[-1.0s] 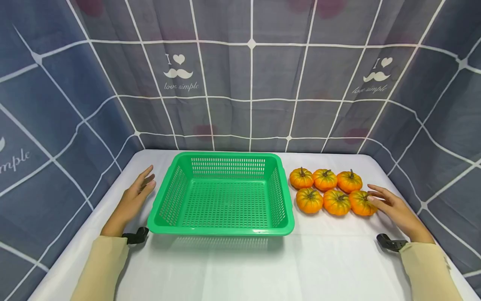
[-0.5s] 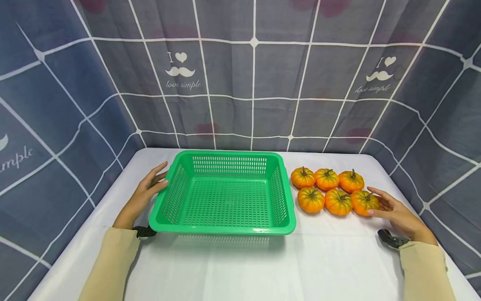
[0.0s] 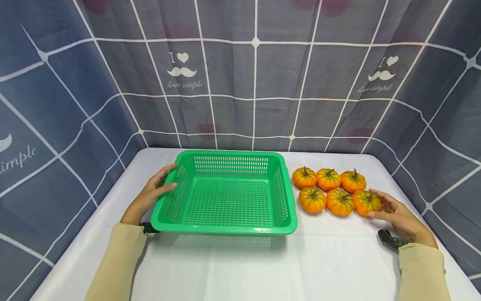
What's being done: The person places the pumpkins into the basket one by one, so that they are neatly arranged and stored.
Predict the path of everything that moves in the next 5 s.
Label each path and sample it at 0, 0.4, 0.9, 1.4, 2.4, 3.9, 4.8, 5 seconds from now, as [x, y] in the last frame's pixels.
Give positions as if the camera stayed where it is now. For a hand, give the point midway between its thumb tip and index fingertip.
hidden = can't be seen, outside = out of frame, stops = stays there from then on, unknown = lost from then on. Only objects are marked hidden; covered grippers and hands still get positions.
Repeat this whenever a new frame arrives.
small orange pumpkin: [367, 203] [368, 203] [368, 201] [369, 193] [350, 186] [297, 185] [265, 185] [256, 184]
right hand: [368, 202] [371, 202] [370, 201] [372, 193] [355, 187] [299, 185] [266, 184] [256, 184]

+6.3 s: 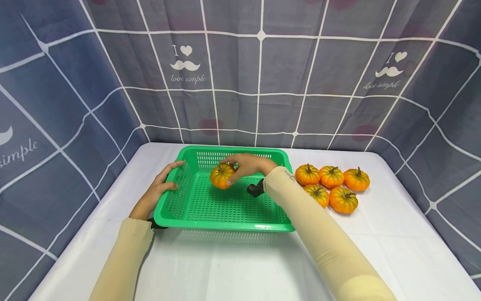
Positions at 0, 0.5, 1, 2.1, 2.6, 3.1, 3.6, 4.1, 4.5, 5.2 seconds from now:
small orange pumpkin: [222, 176] [207, 174] [208, 176] [203, 177] stops
right hand: [220, 175] [206, 173] [206, 175] [204, 174] [208, 172] [209, 163] [217, 151] [230, 149] [245, 150] [272, 158]

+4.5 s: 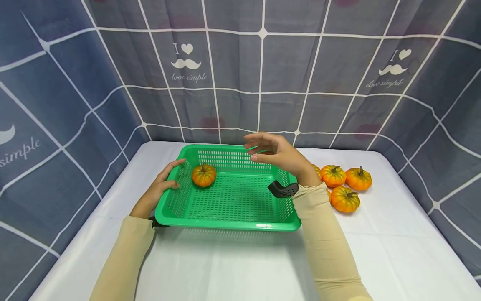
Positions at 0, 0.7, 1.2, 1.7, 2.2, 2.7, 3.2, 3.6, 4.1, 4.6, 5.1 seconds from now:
right hand: [246, 149] [273, 157] [288, 160] [302, 166] [318, 173] [334, 180] [348, 184] [352, 189] [351, 194] [349, 199] [349, 197]

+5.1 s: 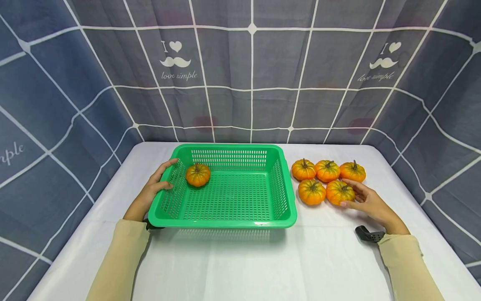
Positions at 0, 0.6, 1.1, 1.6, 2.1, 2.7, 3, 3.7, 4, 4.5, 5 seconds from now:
small orange pumpkin: [340, 193] [341, 192] [338, 190] [326, 186] [311, 181] [292, 179] [285, 178] [270, 174] [259, 174] [246, 174] [238, 172]
right hand: [343, 192] [345, 191] [341, 189] [329, 186] [313, 181] [294, 177] [287, 176] [271, 171] [261, 172] [246, 172] [236, 171]

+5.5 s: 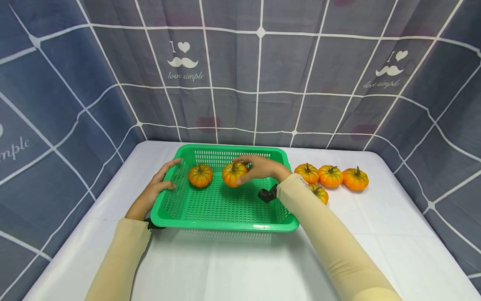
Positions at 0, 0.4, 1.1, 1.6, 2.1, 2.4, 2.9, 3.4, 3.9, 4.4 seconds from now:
small orange pumpkin: [235, 174] [230, 173] [227, 174] stops
right hand: [233, 173] [227, 172] [224, 174] [223, 175] [223, 175] [225, 174] [230, 166] [235, 163] [244, 165] [260, 167]

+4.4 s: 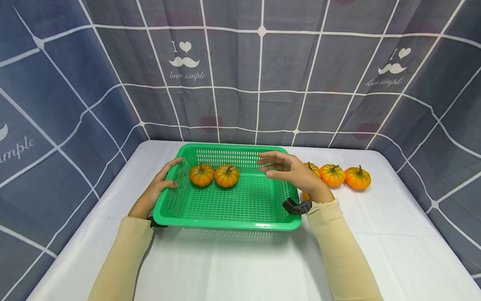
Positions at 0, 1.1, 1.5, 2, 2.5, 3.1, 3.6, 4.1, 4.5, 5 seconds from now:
small orange pumpkin: [308, 196] [308, 196] [308, 196] [308, 196] [308, 196] [317, 196] [318, 196] [319, 193] [322, 188] [316, 179]
right hand: [262, 166] [303, 175] [319, 178] [328, 184] [326, 190] [322, 195] [322, 196] [323, 193] [325, 188] [321, 179]

